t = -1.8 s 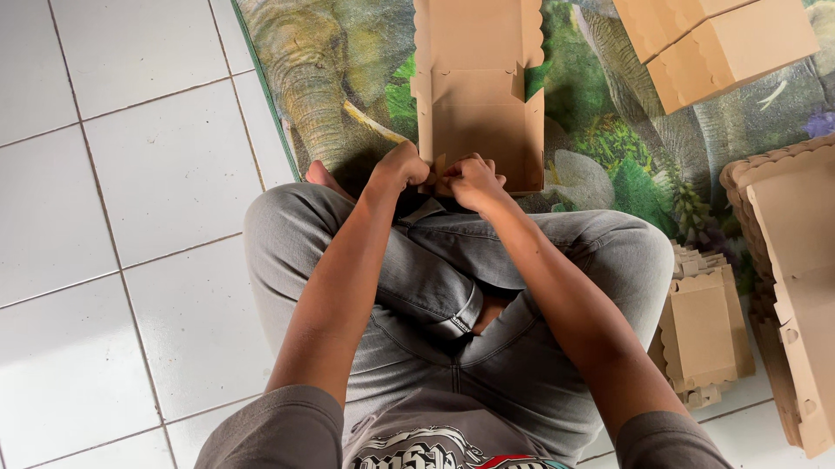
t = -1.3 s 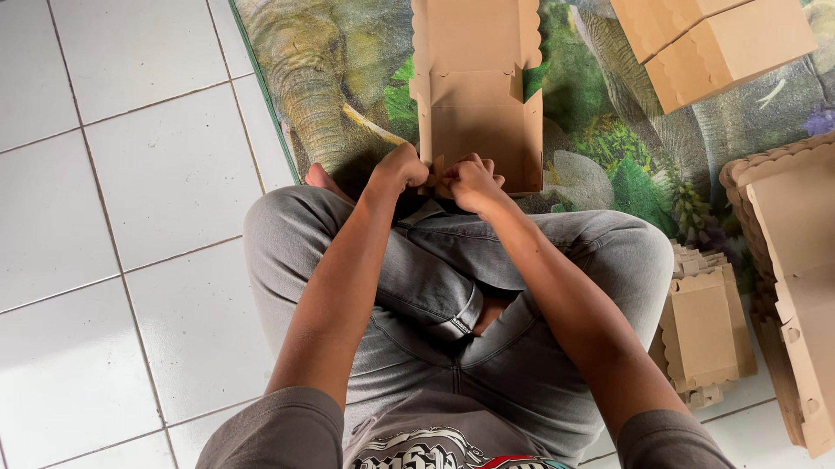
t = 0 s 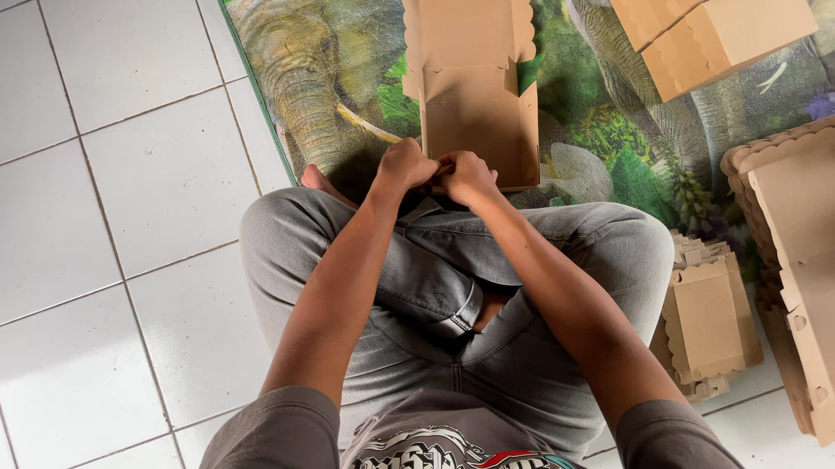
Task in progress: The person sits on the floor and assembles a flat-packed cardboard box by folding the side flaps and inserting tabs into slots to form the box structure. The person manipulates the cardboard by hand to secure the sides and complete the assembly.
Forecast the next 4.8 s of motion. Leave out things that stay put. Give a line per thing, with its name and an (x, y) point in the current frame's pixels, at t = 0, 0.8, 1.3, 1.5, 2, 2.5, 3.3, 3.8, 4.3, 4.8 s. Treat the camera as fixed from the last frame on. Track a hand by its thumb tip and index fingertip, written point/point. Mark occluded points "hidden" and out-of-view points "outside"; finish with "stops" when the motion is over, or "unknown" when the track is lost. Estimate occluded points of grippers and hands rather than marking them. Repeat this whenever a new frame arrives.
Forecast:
left hand: (442, 163)/(418, 159) (438, 166)/(419, 157) (425, 162)/(414, 161) (411, 164)/(407, 164) (429, 120)/(388, 109) (411, 112)/(424, 82) (431, 99)/(416, 64) (520, 106)/(518, 105) (508, 113)/(513, 111) (505, 113)/(510, 113)
right hand: (437, 177)/(435, 172) (443, 178)/(442, 169) (438, 170)/(439, 152) (457, 137)/(459, 120) (519, 74)/(536, 66) (506, 85)/(515, 55) (546, 50)/(514, 62) (524, 90)/(521, 84) (522, 104)/(530, 103) (526, 108)/(520, 111)

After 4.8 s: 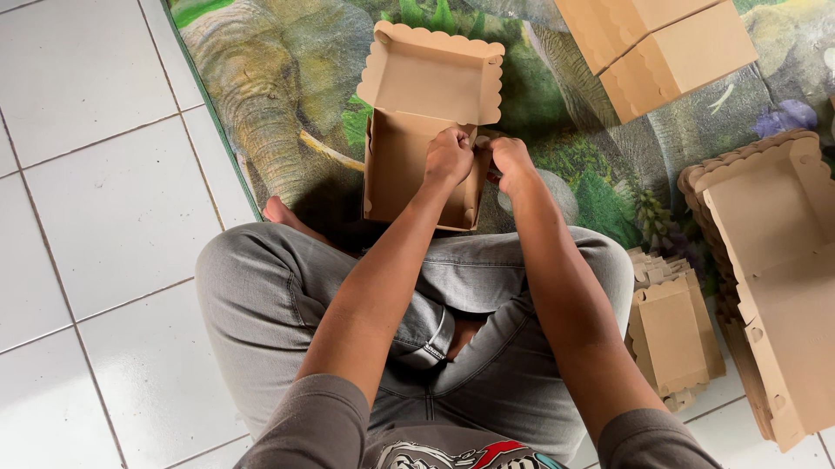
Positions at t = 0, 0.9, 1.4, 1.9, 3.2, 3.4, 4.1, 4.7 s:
brown cardboard box with scalloped lid: (427, 126) (426, 127) (425, 127) (426, 129) (428, 128) (430, 128) (442, 122) (452, 127)
left hand: (464, 142)/(469, 141) (468, 145)/(468, 145) (468, 141)/(472, 143) (475, 145)/(474, 148) (465, 165)/(474, 163) (425, 162)/(432, 166) (387, 150)/(382, 131) (386, 142)/(383, 136)
right hand: (483, 140)/(478, 141) (473, 138)/(475, 141) (479, 139)/(482, 141) (476, 145)/(476, 141) (474, 142)/(479, 140) (475, 132)/(482, 140) (403, 134)/(389, 117) (402, 138)/(402, 131)

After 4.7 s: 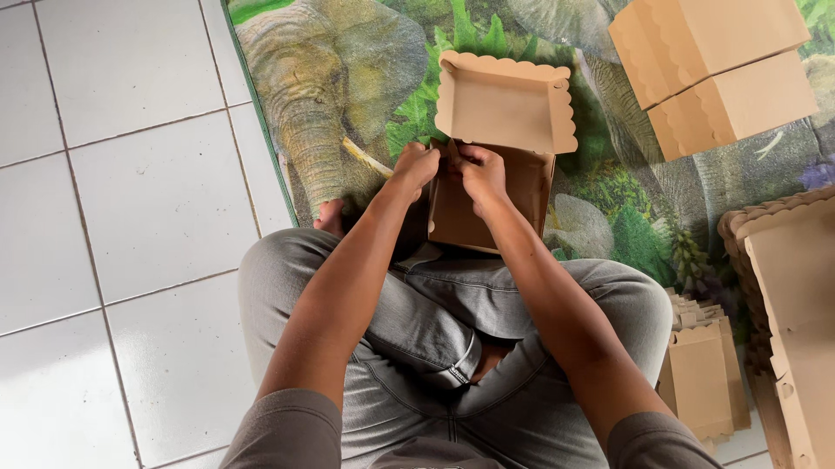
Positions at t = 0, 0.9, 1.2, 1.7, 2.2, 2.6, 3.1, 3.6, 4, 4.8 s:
brown cardboard box with scalloped lid: (498, 151) (497, 151) (498, 152) (498, 153) (498, 154) (505, 154) (500, 154) (490, 148) (486, 144) (481, 146)
left hand: (430, 159)/(426, 152) (430, 163)/(439, 164) (427, 166)/(438, 166) (454, 148)/(429, 146) (444, 149)/(437, 150) (461, 154)/(446, 154) (443, 156)/(439, 158) (433, 152)/(426, 155) (445, 144)/(422, 133) (436, 157)/(417, 155)
right hand: (448, 157)/(448, 150) (451, 149)/(447, 150) (456, 146)/(449, 151) (450, 149)/(450, 157) (455, 150)/(458, 155) (455, 155)/(457, 159) (448, 165)/(446, 160) (435, 184)/(425, 159) (530, 122)/(527, 115) (522, 177)/(533, 180)

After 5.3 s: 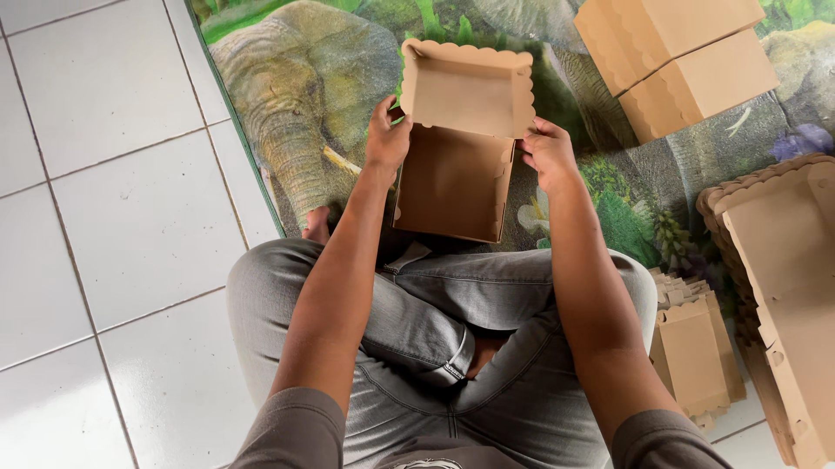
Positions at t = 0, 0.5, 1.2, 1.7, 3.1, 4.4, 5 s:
brown cardboard box with scalloped lid: (459, 141) (467, 143) (414, 186) (396, 156) stops
left hand: (407, 118)/(390, 98) (406, 128)/(401, 114) (496, 228)/(473, 205) (459, 207)/(448, 187) (454, 183)/(439, 193) (453, 182)/(446, 191) (443, 178)/(446, 181)
right hand: (521, 131)/(529, 117) (526, 131)/(538, 111) (461, 222)/(462, 164) (482, 197)/(460, 149) (469, 183)/(474, 181) (464, 178)/(461, 178) (471, 174)/(466, 179)

